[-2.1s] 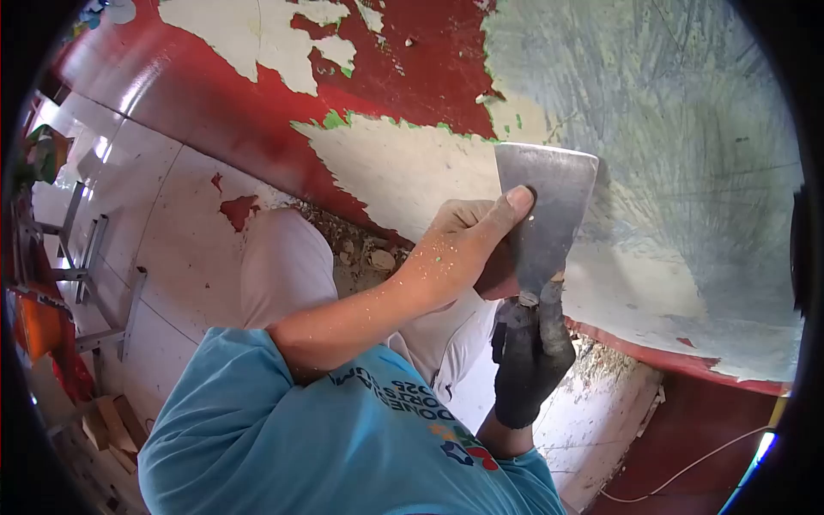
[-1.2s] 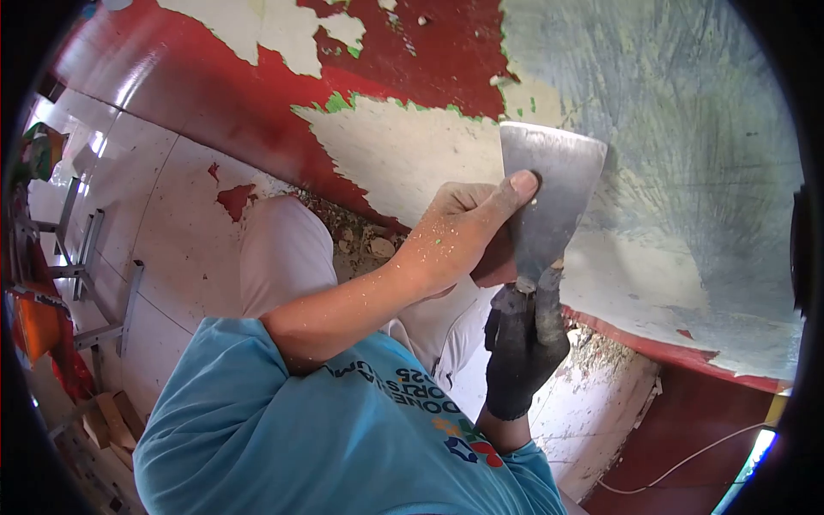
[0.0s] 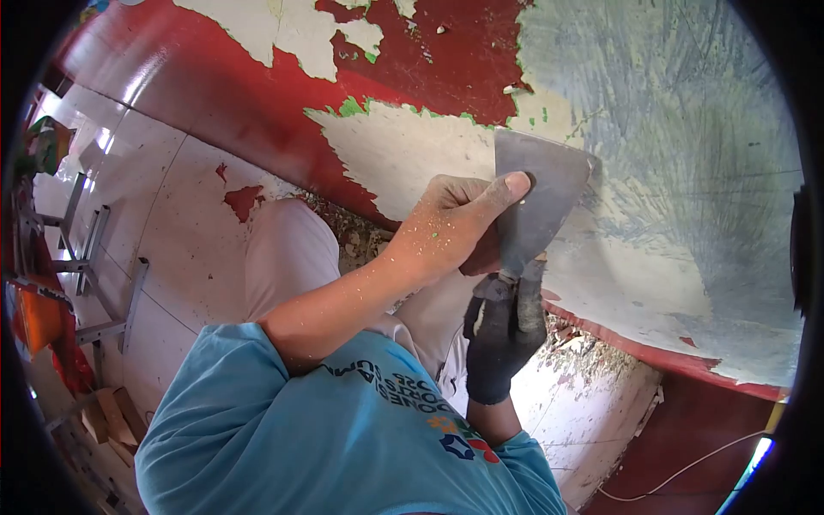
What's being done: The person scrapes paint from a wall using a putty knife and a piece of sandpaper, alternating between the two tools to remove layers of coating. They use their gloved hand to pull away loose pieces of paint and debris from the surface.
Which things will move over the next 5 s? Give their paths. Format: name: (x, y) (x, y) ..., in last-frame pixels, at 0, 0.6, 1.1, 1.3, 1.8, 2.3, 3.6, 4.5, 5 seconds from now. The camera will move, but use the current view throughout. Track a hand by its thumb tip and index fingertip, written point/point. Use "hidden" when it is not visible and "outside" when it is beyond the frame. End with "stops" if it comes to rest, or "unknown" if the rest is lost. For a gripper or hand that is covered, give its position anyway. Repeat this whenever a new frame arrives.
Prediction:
wide metal putty knife: (528, 225) (543, 228) (541, 228) (537, 211) (539, 213) (524, 206) (475, 154) (511, 221) (543, 237)
reddish-brown piece of sandpaper: (483, 254) (496, 264) (493, 263) (488, 247) (489, 249) (475, 247) (431, 205) (457, 254) (487, 262)
left hand: (517, 181)/(520, 225) (528, 182)/(535, 235) (527, 187)/(532, 242) (518, 168)/(524, 220) (520, 168)/(523, 220) (499, 159)/(511, 214) (433, 114)/(463, 162) (492, 178)/(479, 243) (532, 182)/(498, 254)
right hand: (481, 288)/(509, 252) (498, 302)/(531, 261) (499, 306)/(533, 263) (495, 291)/(535, 248) (503, 293)/(540, 248) (490, 287)/(524, 242) (455, 252)/(488, 201) (484, 295)/(513, 251) (516, 311)/(528, 277)

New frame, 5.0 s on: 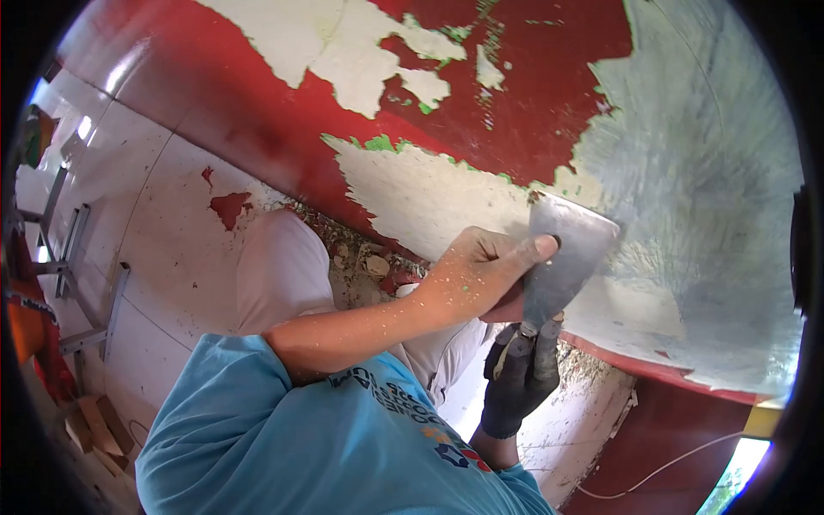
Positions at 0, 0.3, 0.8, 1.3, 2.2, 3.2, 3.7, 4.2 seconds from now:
wide metal putty knife: (551, 281) (549, 271) (554, 262) (523, 223) (487, 161) (528, 153) (512, 150) (533, 147)
reddish-brown piece of sandpaper: (506, 305) (504, 298) (512, 299) (479, 271) (449, 223) (514, 238) (504, 241) (518, 240)
left hand: (550, 237)/(515, 298) (549, 231)/(532, 289) (549, 231)/(534, 285) (483, 175)/(518, 228) (434, 113)/(501, 174) (454, 115)/(555, 157) (439, 117)/(541, 153) (450, 111)/(555, 140)
right hand: (520, 340)/(532, 311) (525, 324)/(530, 295) (533, 323)/(554, 287) (511, 313)/(535, 264) (505, 273)/(524, 204) (576, 284)/(577, 202) (558, 285)/(564, 204) (583, 276)/(585, 190)

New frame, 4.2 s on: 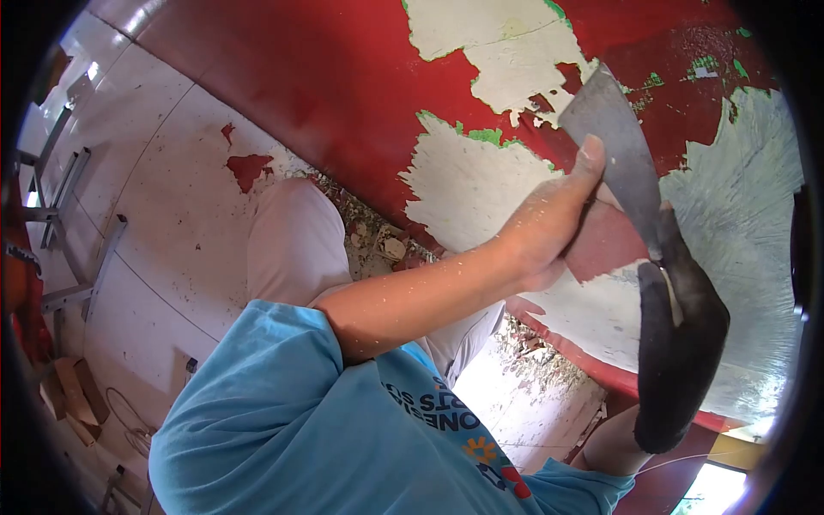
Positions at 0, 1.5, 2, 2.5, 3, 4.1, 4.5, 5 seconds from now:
wide metal putty knife: (632, 178) (582, 200) (562, 180) (581, 208) (577, 178) (592, 140) (582, 137) (568, 144)
reddish-brown piece of sandpaper: (604, 241) (537, 239) (526, 225) (540, 244) (546, 227) (601, 223) (584, 210) (574, 216)
left hand: (582, 134)/(634, 173) (558, 142)/(563, 200) (539, 133)/(561, 186) (555, 161)/(569, 206) (541, 136)/(573, 173) (538, 131)/(626, 169) (557, 128)/(618, 156) (538, 122)/(598, 153)
right hand: (656, 270)/(661, 215) (564, 279)/(587, 240) (563, 266)/(583, 224) (573, 290)/(595, 247) (594, 265)/(609, 212) (667, 253)/(666, 211) (643, 230)/(644, 185) (624, 236)/(633, 194)

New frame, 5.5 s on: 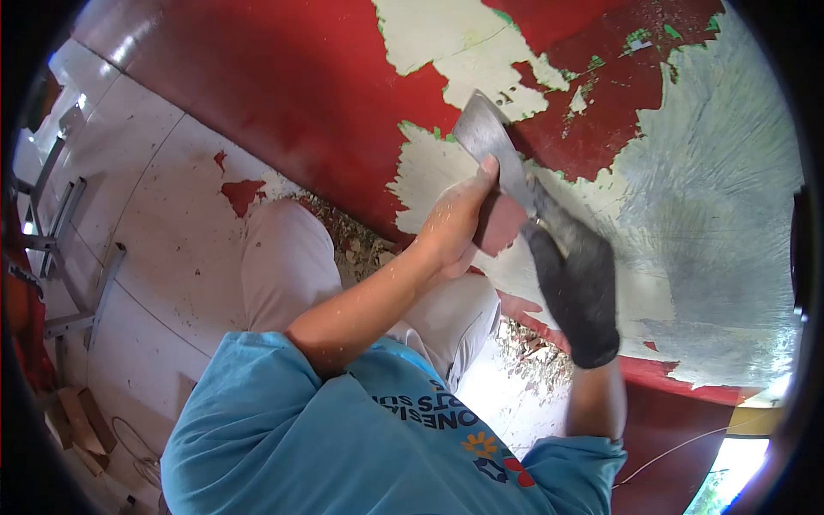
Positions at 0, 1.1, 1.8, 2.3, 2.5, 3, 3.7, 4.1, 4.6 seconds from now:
wide metal putty knife: (506, 165) (503, 162) (513, 152) (517, 146) (527, 128) (521, 165) (495, 208) stops
reddish-brown piece of sandpaper: (500, 221) (426, 238) hidden hidden hidden (437, 236) (440, 273) (443, 271) (448, 268)
left hand: (484, 156)/(517, 183) (502, 147)/(466, 170) (505, 135)/(480, 164) (511, 125)/(483, 148) (522, 116)/(493, 141) (516, 160)/(476, 170) (491, 200)/(466, 215) (493, 200)/(477, 225) (494, 199)/(489, 221)
right hand: (535, 226)/(536, 181) (461, 208)/(495, 188) (476, 204)/(511, 178) (464, 191)/(520, 175) (473, 188)/(512, 160) (476, 214)/(516, 195) (453, 247)/(490, 229) (463, 252)/(490, 228) (464, 255)/(496, 230)

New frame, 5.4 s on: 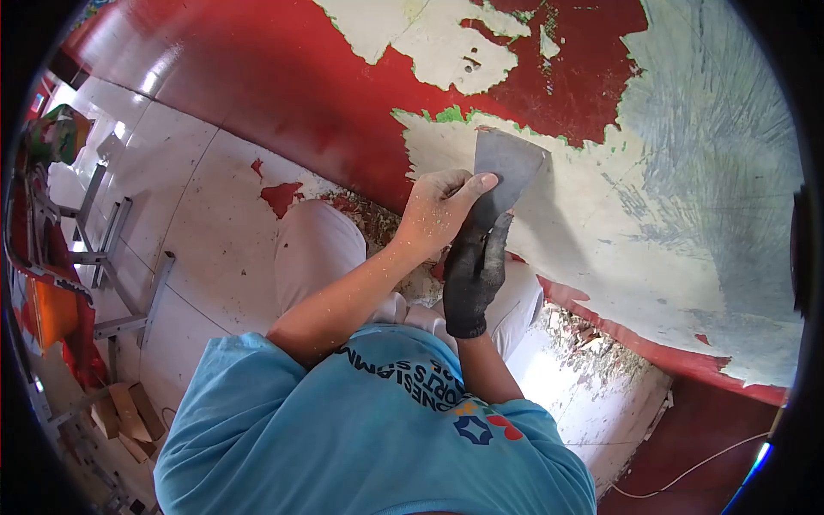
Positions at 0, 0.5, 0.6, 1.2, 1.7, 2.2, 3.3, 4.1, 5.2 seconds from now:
wide metal putty knife: (497, 191) (482, 166) (488, 173) (491, 180) (486, 189) (478, 179) (482, 161) (476, 179) (483, 184)
reddish-brown piece of sandpaper: (440, 267) (468, 211) (475, 215) (456, 204) (442, 203) hidden hidden hidden hidden
left hand: (489, 178)/(480, 204) (469, 154)/(485, 175) (475, 166)/(488, 185) (473, 154)/(483, 186) (475, 155)/(464, 193) (474, 153)/(462, 184) (472, 133)/(468, 168) (467, 147)/(446, 183) (476, 153)/(456, 192)
right hand: (467, 239)/(498, 212) (478, 230)/(496, 189) (480, 240)/(496, 201) (463, 235)/(501, 203) (454, 233)/(465, 216) (436, 223)/(466, 200) (435, 209)/(460, 187) (425, 224)/(457, 204) (435, 232)/(472, 213)

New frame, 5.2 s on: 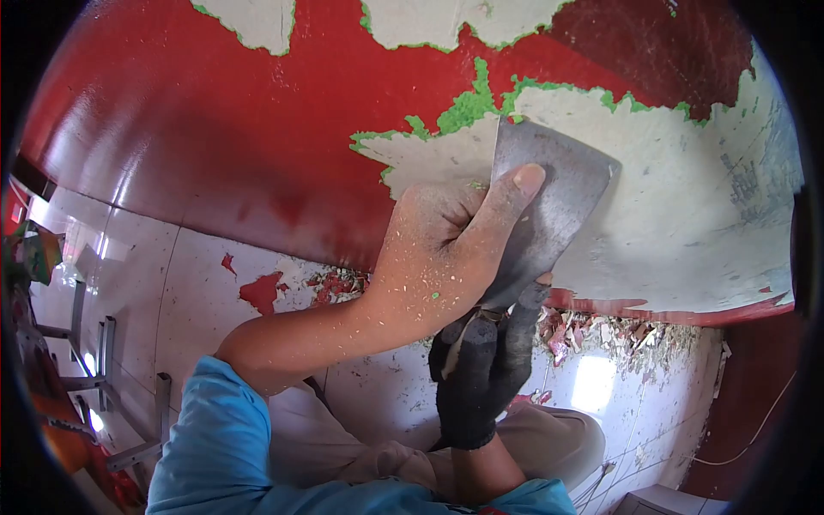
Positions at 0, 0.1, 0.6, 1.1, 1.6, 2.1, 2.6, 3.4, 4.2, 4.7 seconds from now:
wide metal putty knife: (536, 228) (542, 225) (526, 222) (537, 191) (518, 222) (526, 209) (521, 197) (520, 231) (541, 198) (551, 189)
left hand: (521, 180)/(499, 256) (533, 177)/(518, 256) (515, 180)/(511, 232) (536, 122)/(538, 195) (508, 180)/(504, 226) (529, 145)/(535, 199) (526, 134)/(517, 201) (560, 146)/(476, 184) (547, 146)/(501, 190) (550, 125)/(511, 174)
right hand: (476, 325)/(521, 274) (486, 326)/(539, 272) (454, 321)/(505, 274) (492, 304)/(554, 240) (441, 317)/(489, 272) (459, 315)/(514, 265) (455, 299)/(508, 244) (463, 334)/(487, 248) (442, 298)/(465, 282) (478, 275)/(495, 232)

